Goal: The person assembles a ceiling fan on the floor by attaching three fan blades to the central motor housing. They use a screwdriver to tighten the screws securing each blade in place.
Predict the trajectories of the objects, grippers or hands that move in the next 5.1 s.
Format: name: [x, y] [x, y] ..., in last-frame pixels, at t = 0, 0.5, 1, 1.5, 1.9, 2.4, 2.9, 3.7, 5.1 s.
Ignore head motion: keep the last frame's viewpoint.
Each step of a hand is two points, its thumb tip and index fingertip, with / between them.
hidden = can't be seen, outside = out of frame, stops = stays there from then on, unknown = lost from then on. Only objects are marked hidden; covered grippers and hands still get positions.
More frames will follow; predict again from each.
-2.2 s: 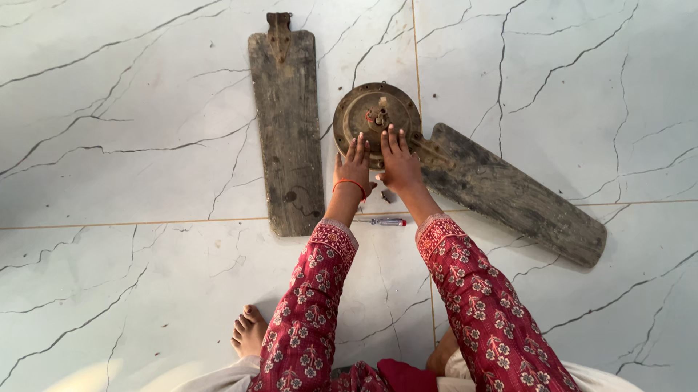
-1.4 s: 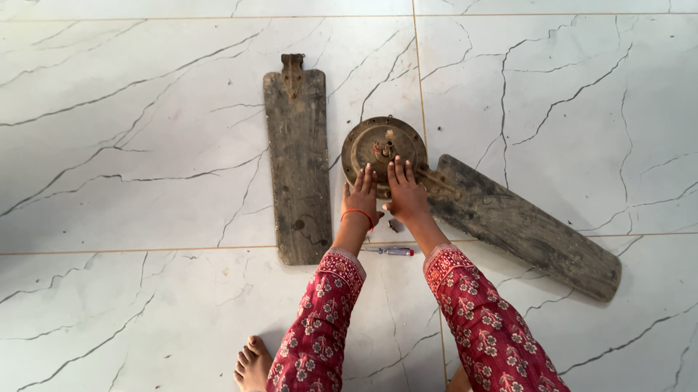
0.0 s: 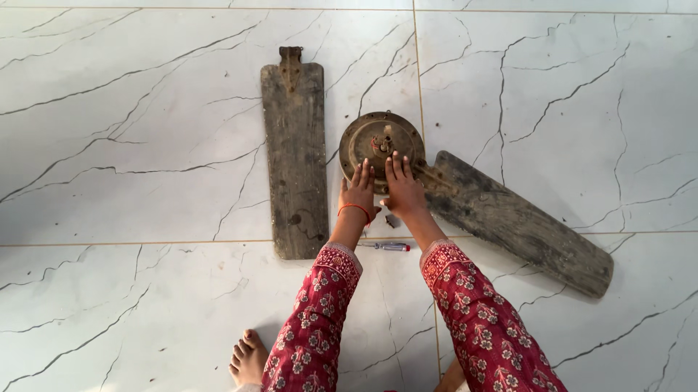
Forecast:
left hand: [379, 209]/[372, 167] [380, 209]/[372, 167] [380, 211]/[372, 168] [381, 210]/[373, 167] [382, 211]/[373, 167] [387, 211]/[372, 168] [370, 207]/[368, 167] [386, 199]/[350, 150] [386, 186]/[355, 145]
right hand: [382, 203]/[389, 157] [382, 204]/[389, 158] [382, 204]/[388, 158] [383, 203]/[390, 158] [382, 204]/[390, 157] [383, 204]/[388, 158] [377, 214]/[374, 197] [385, 195]/[404, 161] [388, 183]/[399, 145]

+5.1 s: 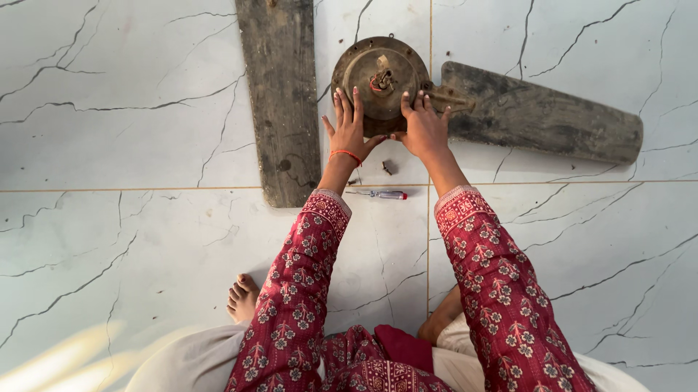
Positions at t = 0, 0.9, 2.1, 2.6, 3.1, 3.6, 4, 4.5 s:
left hand: [388, 141]/[354, 89] [384, 157]/[361, 94] [373, 169]/[361, 116] [359, 182]/[344, 139] [366, 194]/[367, 167] [364, 191]/[366, 164] [366, 186]/[366, 158] [368, 178]/[364, 152]
right hand: [390, 137]/[407, 91] [392, 137]/[406, 88] [380, 166]/[391, 127] [385, 180]/[391, 153] [380, 183]/[377, 171] [389, 181]/[381, 178] [387, 180]/[384, 173] [385, 173]/[384, 171]

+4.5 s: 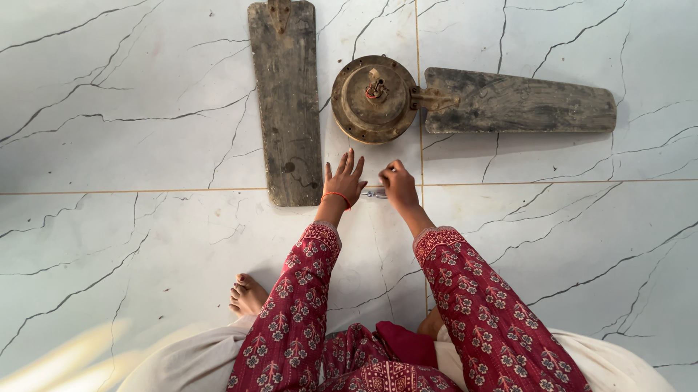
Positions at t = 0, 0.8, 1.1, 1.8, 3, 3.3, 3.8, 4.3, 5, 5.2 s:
small metal screw: [384, 174] [382, 138] [380, 137] [379, 134] [372, 135] [373, 133] [370, 127] [399, 128] [391, 130] [387, 130]
left hand: [365, 182]/[362, 157] [362, 153]/[343, 123] [367, 155]/[344, 122] [375, 161]/[345, 123] [381, 166]/[350, 129] [388, 155]/[345, 116] [346, 161]/[343, 118] [344, 154]/[329, 113] [325, 166]/[307, 133] [321, 167]/[300, 132]
right hand: [381, 176]/[380, 175] [381, 140]/[380, 136] [382, 139]/[378, 133] [380, 135]/[376, 131] [375, 134]/[371, 130] [373, 135]/[372, 130] [367, 129]/[369, 123] [401, 128]/[396, 127] [390, 132]/[389, 128] [387, 131]/[385, 129]

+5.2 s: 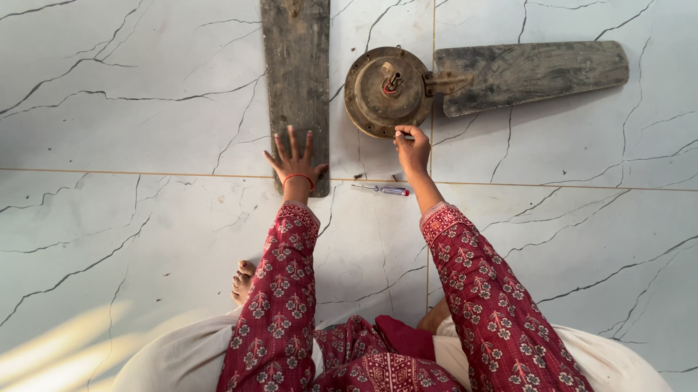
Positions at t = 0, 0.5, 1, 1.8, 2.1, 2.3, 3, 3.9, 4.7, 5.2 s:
dusty fan blade with a dark round spot: [297, 87] [292, 89] [292, 90] [316, 89] [322, 109] [327, 117] [312, 133] [291, 123] [280, 104] [235, 133]
left hand: [329, 166]/[309, 131] [301, 153]/[266, 147] [263, 123]/[259, 136] [234, 97]/[224, 124] [247, 106]/[232, 129] [254, 110]/[236, 134] [289, 133]/[254, 109] [341, 146]/[337, 69] [340, 105]/[364, 81] [291, 112]/[315, 86]
right hand: [397, 133]/[395, 130] [395, 135]/[394, 132] [391, 132]/[388, 130] [424, 100]/[398, 109] [423, 96]/[408, 105] [425, 97]/[415, 107] [396, 113]/[403, 132] [379, 111]/[387, 136] [368, 99]/[373, 119] [414, 86]/[409, 83]

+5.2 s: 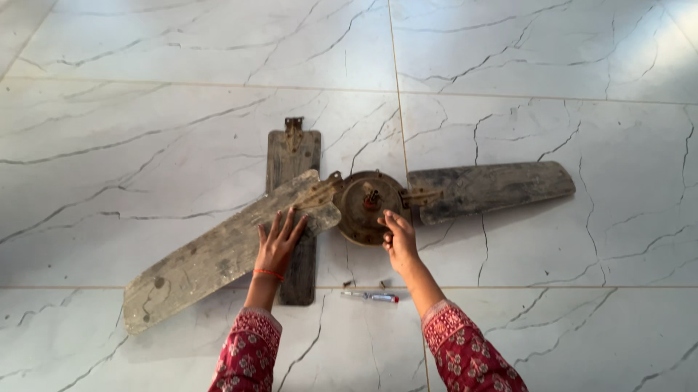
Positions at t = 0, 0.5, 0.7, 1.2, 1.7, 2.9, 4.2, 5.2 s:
dusty fan blade with a dark round spot: [231, 252] [228, 269] [232, 271] [236, 267] [233, 269] [235, 273] [235, 276] [240, 261]
left hand: [285, 237]/[305, 216] [286, 255]/[303, 234] [289, 257]/[307, 237] [290, 257]/[308, 237] [290, 259]/[308, 238] [289, 260]/[310, 240] [293, 260]/[312, 241] [296, 263]/[317, 245]
right hand: [387, 214]/[384, 212] [384, 228]/[383, 227] [381, 225]/[385, 219] [371, 198]/[367, 186] [369, 201]/[377, 199] [401, 219]/[404, 229] [384, 236]/[387, 245] [383, 240]/[386, 251]

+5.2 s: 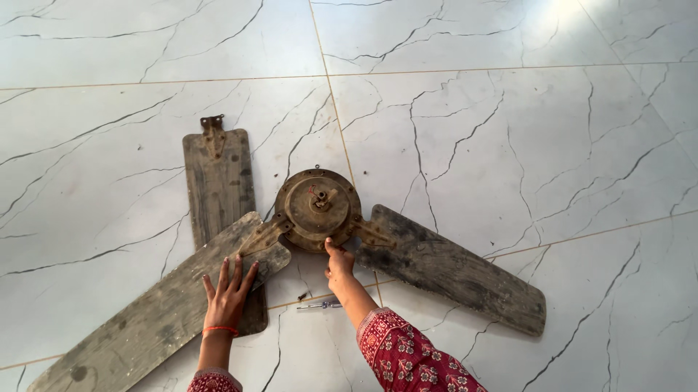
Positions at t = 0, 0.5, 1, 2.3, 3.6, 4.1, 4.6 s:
dusty fan blade with a dark round spot: [164, 308] [167, 312] [167, 314] [159, 318] [168, 326] stops
left hand: [235, 289]/[255, 264] [235, 295]/[258, 266] [263, 296]/[256, 263] [263, 293]/[258, 251] [269, 294]/[262, 252] [270, 295]/[263, 252] [256, 281]/[262, 249]
right hand: [325, 239]/[331, 249] [327, 236]/[335, 249] [326, 235]/[333, 250] [320, 239]/[327, 254] [326, 221]/[338, 216] [341, 233]/[359, 223] [340, 237]/[364, 226]

